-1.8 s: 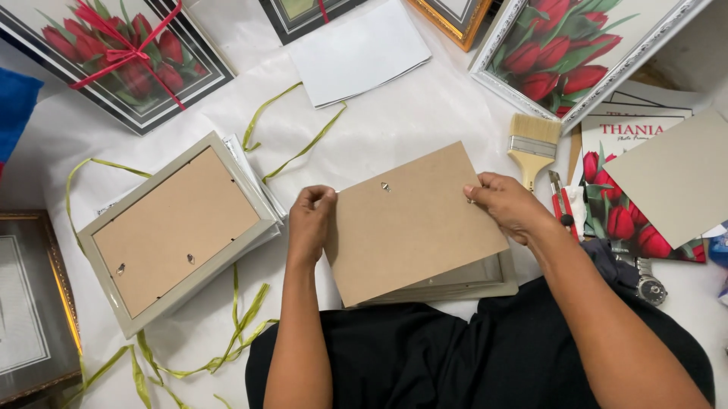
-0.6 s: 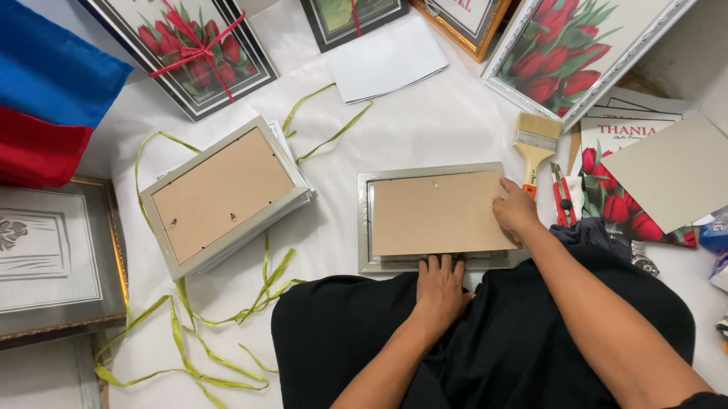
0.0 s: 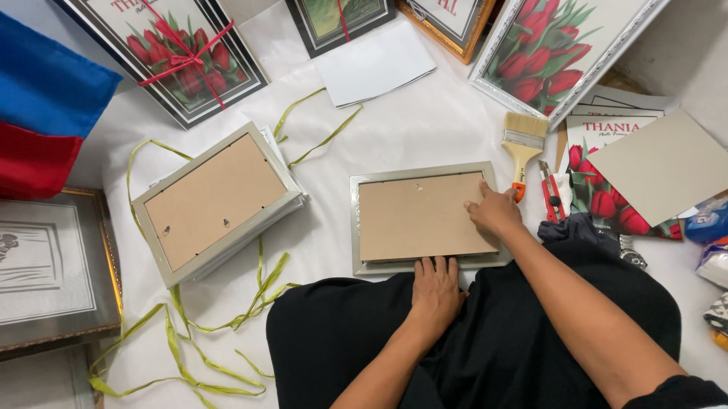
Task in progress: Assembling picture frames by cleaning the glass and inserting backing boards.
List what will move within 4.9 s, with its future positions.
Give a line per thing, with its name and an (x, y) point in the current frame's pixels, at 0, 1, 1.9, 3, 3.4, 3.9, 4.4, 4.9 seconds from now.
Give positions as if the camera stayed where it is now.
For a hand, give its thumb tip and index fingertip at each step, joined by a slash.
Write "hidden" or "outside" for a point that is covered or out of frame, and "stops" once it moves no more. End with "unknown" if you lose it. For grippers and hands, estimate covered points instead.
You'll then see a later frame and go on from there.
left hand: (466, 291)/(450, 258) (461, 284)/(445, 265) (362, 267)/(346, 232) (369, 262)/(356, 226) (368, 251)/(361, 228) (347, 220)/(346, 222) (360, 226)/(355, 225) (358, 230)/(351, 227)
right hand: (468, 201)/(483, 184) (464, 248)/(436, 226) (465, 255)/(434, 225) (467, 259)/(442, 225) (452, 252)/(440, 223) (354, 242)/(387, 209) stops

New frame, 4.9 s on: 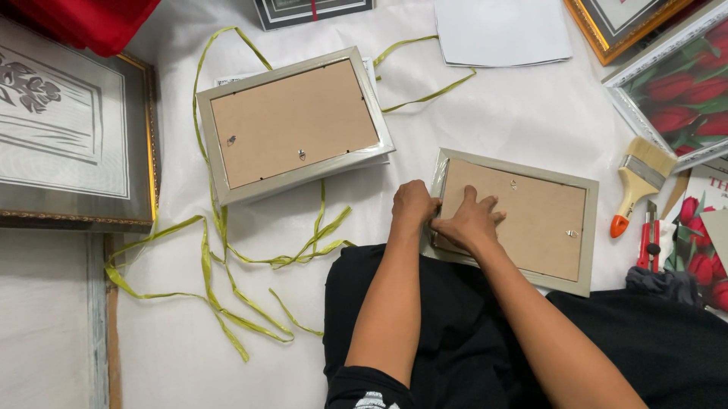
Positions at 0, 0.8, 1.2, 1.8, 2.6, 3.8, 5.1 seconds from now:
brown backing board: (511, 219) (510, 220) (512, 217) (514, 218) (504, 202) (507, 194) (518, 195)
silver picture frame: (511, 220) (511, 221) (512, 219) (514, 220) (506, 204) (509, 196) (509, 191)
paintbrush with orange-tipped handle: (638, 182) (638, 182) (638, 182) (638, 182) (638, 182) (638, 182) (589, 189)
left hand: (434, 207)/(424, 200) (437, 200)/(422, 199) (435, 202)/(424, 198) (443, 213)/(425, 195) (454, 218)/(441, 191) (461, 203)/(437, 185) (449, 204)/(427, 175)
right hand: (426, 218)/(469, 190) (428, 219)/(469, 190) (428, 216)/(466, 188) (499, 264)/(501, 229) (560, 238)/(563, 213) (560, 217)/(574, 202) (620, 183)/(622, 174)

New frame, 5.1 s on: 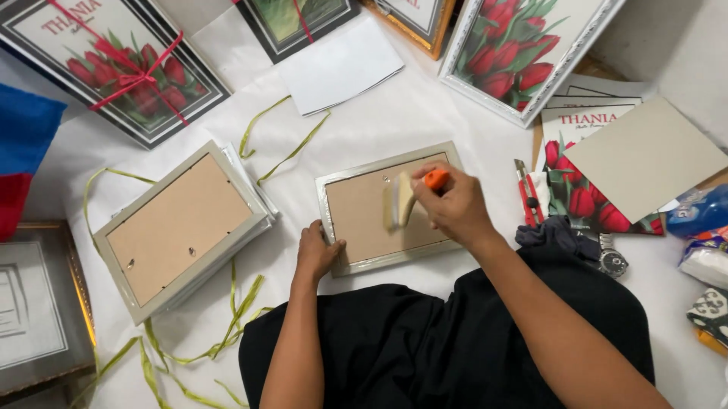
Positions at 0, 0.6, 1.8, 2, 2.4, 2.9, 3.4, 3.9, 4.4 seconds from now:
paintbrush with orange-tipped handle: (405, 199) (470, 218) (376, 262) (352, 245) (327, 186) (459, 157) (412, 224) (449, 219) (358, 244)
left hand: (344, 243)/(320, 225) (340, 245)/(317, 226) (329, 237)/(321, 228) stops
right hand: (415, 188)/(415, 180) (478, 201)/(479, 203) (383, 257)/(380, 249) (351, 230)/(357, 234) (330, 175)/(332, 178) (466, 147)/(465, 143) (420, 220)/(418, 212) (451, 211)/(452, 204) (360, 232)/(362, 228)

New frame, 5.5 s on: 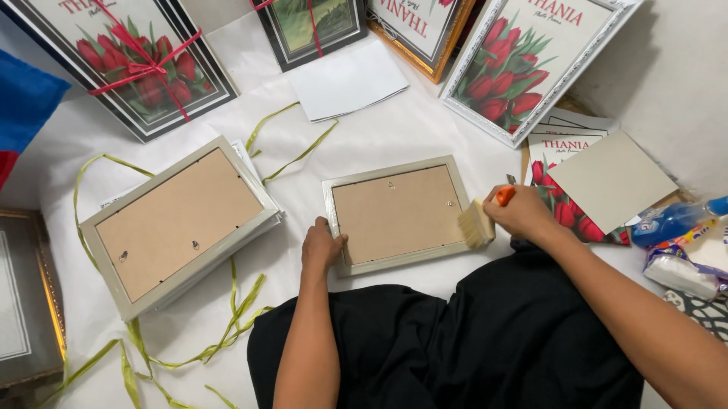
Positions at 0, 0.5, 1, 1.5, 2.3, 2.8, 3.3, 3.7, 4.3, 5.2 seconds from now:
paintbrush with orange-tipped handle: (482, 218) (475, 189) (440, 154) (491, 140) (504, 196) (514, 198) stops
left hand: (344, 236)/(325, 226) (343, 233)/(324, 223) (346, 234)/(327, 224) (346, 236)/(328, 226) (345, 250)/(329, 246) (346, 251)/(326, 248) (347, 250)/(326, 250) (347, 251)/(327, 250) (359, 248)/(332, 227) (362, 241)/(335, 222)
right hand: (490, 207)/(488, 204) (472, 191)/(471, 190) (452, 172)/(449, 167) (493, 158)/(489, 151) (487, 212)/(482, 207) (458, 214)/(477, 208) (461, 205)/(472, 203) (462, 189)/(467, 197) (463, 183)/(465, 193) (461, 183)/(463, 190)

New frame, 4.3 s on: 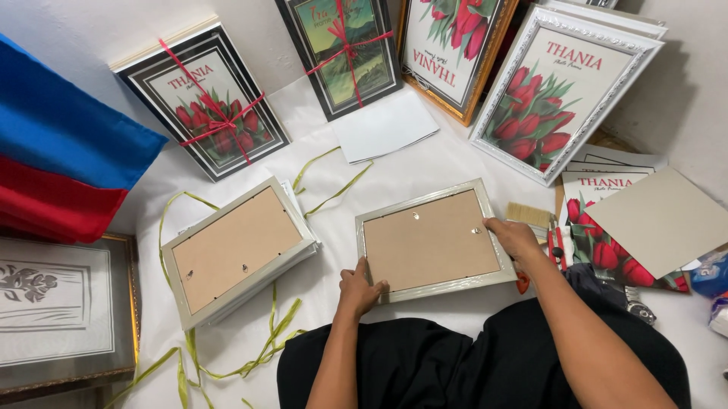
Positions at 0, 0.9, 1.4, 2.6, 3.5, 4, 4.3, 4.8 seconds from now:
silver picture frame: (431, 242) (431, 240) (432, 235) (352, 228) (362, 225) (357, 211) (332, 223) (328, 226)
dark grey cloth: (593, 283) (593, 283) (593, 283) (593, 283) (578, 224) (370, 258) (354, 290) (329, 241)
left hand: (385, 282)/(362, 262) (389, 276)/(366, 258) (401, 261)/(365, 248) (365, 205)/(347, 205) (368, 198)/(362, 209) (361, 185)/(350, 193) (325, 194)/(316, 200) (325, 188)/(318, 201)
right hand: (486, 222)/(490, 232) (485, 223)/(489, 229) (492, 208)/(488, 218) (514, 226)/(509, 218) (587, 223)/(582, 199) (367, 285)/(368, 246) (360, 301)/(357, 281) (339, 255)/(326, 234)

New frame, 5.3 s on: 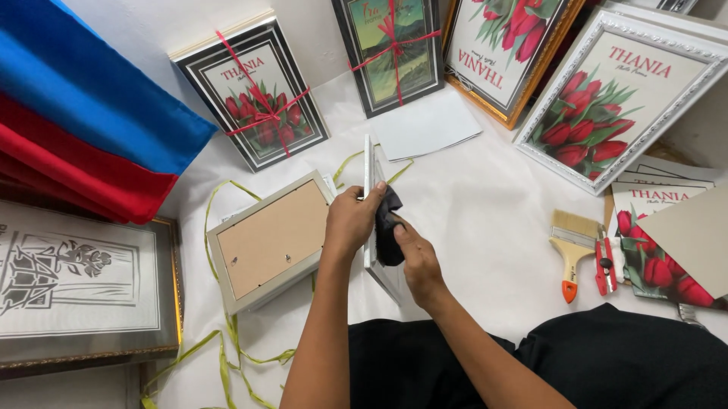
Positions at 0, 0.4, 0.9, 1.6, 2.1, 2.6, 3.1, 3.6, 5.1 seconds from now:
dark grey cloth: (388, 227) (404, 267) (386, 172) (408, 277) (387, 264) (385, 150) (382, 208) (398, 253) (406, 240)
left hand: (382, 184)/(370, 197) (382, 186)/(373, 198) (381, 187)/(373, 197) (375, 189)/(367, 195) (380, 185)/(368, 198) (381, 173)/(378, 198) (368, 169)/(372, 198) (367, 183)/(368, 208) (372, 183)/(372, 199)
right hand: (400, 224)/(385, 213) (401, 249)/(401, 252) (393, 161)/(380, 162) (405, 259)/(406, 261) (385, 281)/(377, 261) (385, 170)/(381, 152) (377, 229)/(372, 211) (397, 257)/(388, 264) (400, 243)/(400, 240)

